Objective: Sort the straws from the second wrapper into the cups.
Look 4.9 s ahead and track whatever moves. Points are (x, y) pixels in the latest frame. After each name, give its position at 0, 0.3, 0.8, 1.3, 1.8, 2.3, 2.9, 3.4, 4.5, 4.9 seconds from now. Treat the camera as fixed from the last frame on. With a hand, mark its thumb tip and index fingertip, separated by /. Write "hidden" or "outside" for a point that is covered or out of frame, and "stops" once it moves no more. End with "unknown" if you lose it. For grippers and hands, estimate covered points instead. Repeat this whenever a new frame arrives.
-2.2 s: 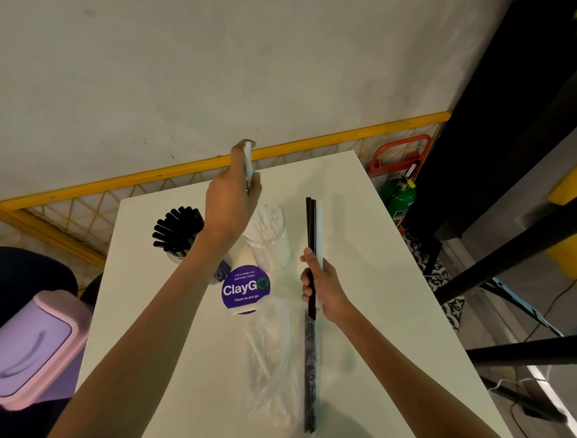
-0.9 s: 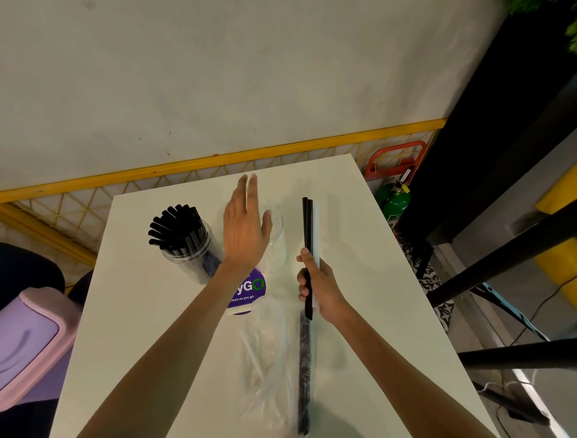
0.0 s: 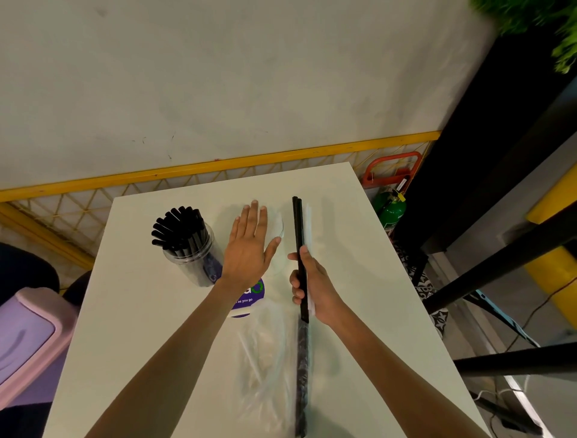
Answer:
black straw: (298, 248) (274, 255) (191, 252) (127, 201) hidden hidden hidden hidden hidden hidden
black straw: (303, 253) (280, 259) (219, 270) (211, 269) (212, 271) (197, 274) (94, 179) (158, 210) hidden hidden
bunch of white straws: (308, 248) (288, 254) (231, 262) (222, 262) (223, 264) (205, 268) (214, 268) (223, 262) (253, 258) (262, 257)
left hand: (280, 236)/(261, 207) (255, 226)/(249, 206) (170, 216)/(171, 216) (111, 172)/(76, 136) (163, 242)/(171, 225) (175, 233)/(161, 217) (64, 154)/outside (155, 209)/(149, 184) (244, 232)/(250, 234) (248, 227)/(251, 227)
right hand: (300, 246)/(286, 259) (273, 251)/(265, 264) (215, 265)/(204, 284) (207, 267)/(197, 277) (209, 268)/(196, 276) (188, 269)/(178, 277) (206, 272)/(192, 278) (214, 267)/(200, 275) (242, 261)/(226, 267) (270, 259)/(255, 264)

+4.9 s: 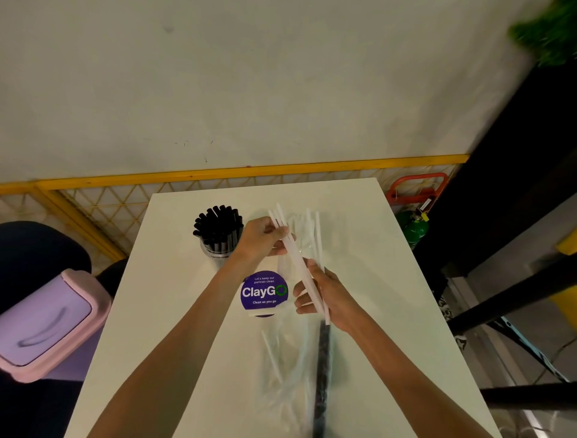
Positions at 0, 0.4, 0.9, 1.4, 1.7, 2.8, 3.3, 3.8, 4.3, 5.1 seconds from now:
bunch of white straws: (297, 257) (281, 218) (278, 201) hidden hidden hidden hidden hidden hidden hidden
pair of white straws: (318, 248) (354, 249) (354, 252) (349, 254) (344, 252) (296, 221) (282, 198) hidden hidden hidden
left hand: (286, 229)/(288, 229) (271, 201)/(267, 194) (268, 179)/(261, 175) (303, 211)/(306, 180) (303, 226)/(301, 219) (293, 206)/(292, 203) (281, 185)/(276, 183) (301, 218)/(302, 189) (312, 238)/(301, 218) (268, 345)/(268, 355)
right hand: (305, 260)/(289, 264) (341, 250)/(323, 252) (342, 248)/(325, 251) (336, 249)/(319, 252) (332, 250)/(315, 253) (302, 260)/(302, 265) (321, 260)/(317, 264) (323, 261)/(316, 264) (323, 261)/(316, 264) (337, 320)/(336, 321)

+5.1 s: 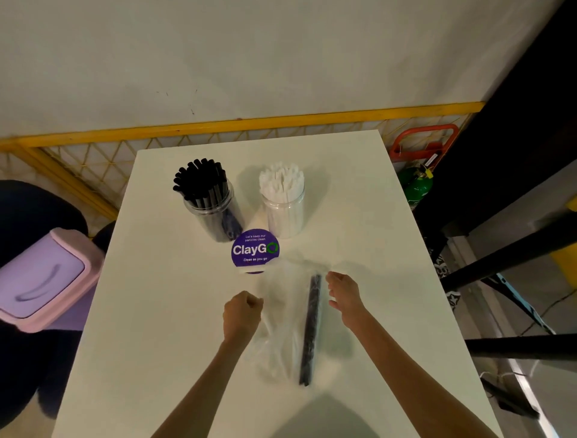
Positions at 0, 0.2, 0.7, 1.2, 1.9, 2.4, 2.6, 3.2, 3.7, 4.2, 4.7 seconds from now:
clear plastic wrapper: (288, 321) (292, 318) (294, 319) (295, 312) (303, 311) (311, 313) (310, 313) (294, 325) (293, 330) stops
black straw: (307, 330) (307, 330) (307, 330) (305, 333) (309, 328) (303, 328) (298, 328) (248, 290) (252, 255) (279, 263) (298, 264)
black straw: (313, 330) (313, 330) (313, 330) (313, 326) (316, 326) (311, 329) (305, 327) (253, 285) (258, 242) (287, 267) (306, 265)
bunch of white straws: hidden hidden hidden hidden hidden hidden hidden (255, 276) (266, 237) (256, 215) (281, 240)
left hand: (258, 300)/(258, 308) (269, 305)/(259, 315) (290, 302)/(294, 304) (297, 290)/(300, 296) (305, 293)/(303, 301) (299, 292)/(304, 295) (293, 290)/(298, 291) (246, 248)/(251, 250) (255, 193)/(259, 199) (278, 207)/(268, 213) (279, 216)/(281, 218)
right hand: (326, 276)/(326, 276) (326, 279)/(326, 280) (321, 274)/(321, 284) (313, 269)/(307, 280) (316, 269)/(313, 276) (320, 273)/(312, 280) (327, 274)/(319, 278) (323, 283)/(322, 284) (267, 243)/(267, 242) (267, 258)/(265, 272) (285, 248)/(274, 257)

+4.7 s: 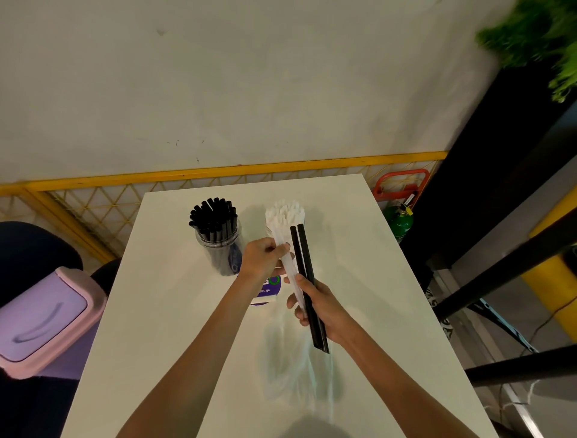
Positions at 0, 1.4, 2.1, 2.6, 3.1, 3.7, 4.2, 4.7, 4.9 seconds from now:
black straw: (306, 287) (329, 263) (324, 262) (323, 262) (318, 265) (326, 267) (326, 261) stops
black straw: (313, 287) (336, 265) (332, 265) (332, 264) (325, 265) (335, 267) (332, 261) stops
bunch of white straws: (289, 266) (266, 185) hidden hidden hidden hidden hidden hidden hidden
thin white straw: hidden hidden hidden hidden hidden (295, 227) (265, 164) (280, 173) hidden
left hand: (287, 245)/(288, 248) (262, 163)/(252, 157) (293, 215)/(293, 201) (299, 230)/(292, 214) (302, 238)/(311, 237) (282, 204)/(286, 198) (259, 148)/(253, 134) (283, 177)/(275, 143) (287, 203)/(289, 186)
right hand: (294, 273)/(283, 282) (321, 253)/(310, 258) (317, 254)/(306, 258) (320, 249)/(302, 253) (301, 265)/(294, 263) (317, 272)/(299, 261) (316, 258)/(303, 253) stops

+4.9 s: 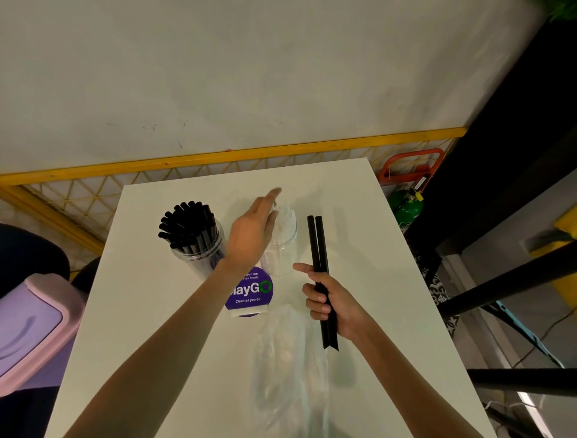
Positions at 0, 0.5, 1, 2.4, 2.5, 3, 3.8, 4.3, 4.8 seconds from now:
black straw: (318, 282) (321, 281) (305, 287) (141, 193) (157, 201) hidden hidden hidden hidden
black straw: (326, 282) (329, 281) (314, 287) (221, 268) (219, 267) (211, 268) (124, 169) (170, 204) hidden
left hand: (274, 209)/(276, 188) (293, 230)/(283, 207) (277, 219)/(274, 192) (146, 184)/(118, 149) (158, 198)/(146, 169) (171, 226)/(177, 211) (102, 142)/(76, 104) (171, 206)/(167, 181) (186, 227)/(188, 212)
right hand: (307, 275)/(291, 269) (309, 274)/(293, 267) (294, 279)/(276, 272) (219, 255)/(199, 263) (217, 255)/(197, 261) (207, 255)/(189, 261) (209, 257)/(192, 262) (213, 257)/(199, 261) (216, 257)/(203, 260)

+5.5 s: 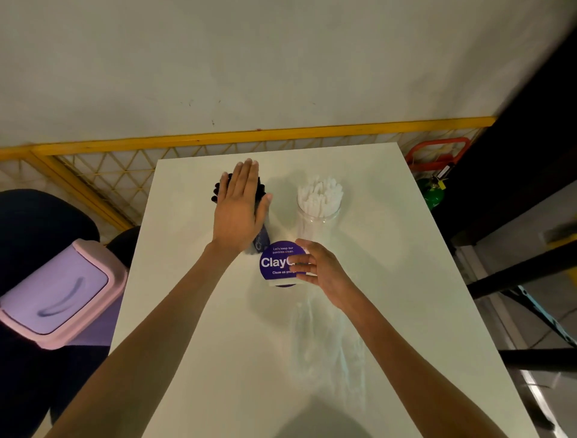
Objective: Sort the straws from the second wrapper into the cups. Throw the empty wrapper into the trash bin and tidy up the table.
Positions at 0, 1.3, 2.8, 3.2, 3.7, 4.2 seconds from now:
clear plastic wrapper: (329, 350) (331, 298) (197, 302) (157, 293) (126, 275) (94, 277)
left hand: (268, 190)/(253, 165) (322, 307)/(318, 295) (192, 291)/(199, 288) (163, 288)/(153, 269) (115, 283)/(118, 270) (82, 286)/(86, 279)
right hand: (299, 244)/(293, 243) (371, 279)/(364, 278) (204, 269)/(180, 285) (172, 252)/(148, 280) (116, 247)/(124, 264) (104, 250)/(105, 270)

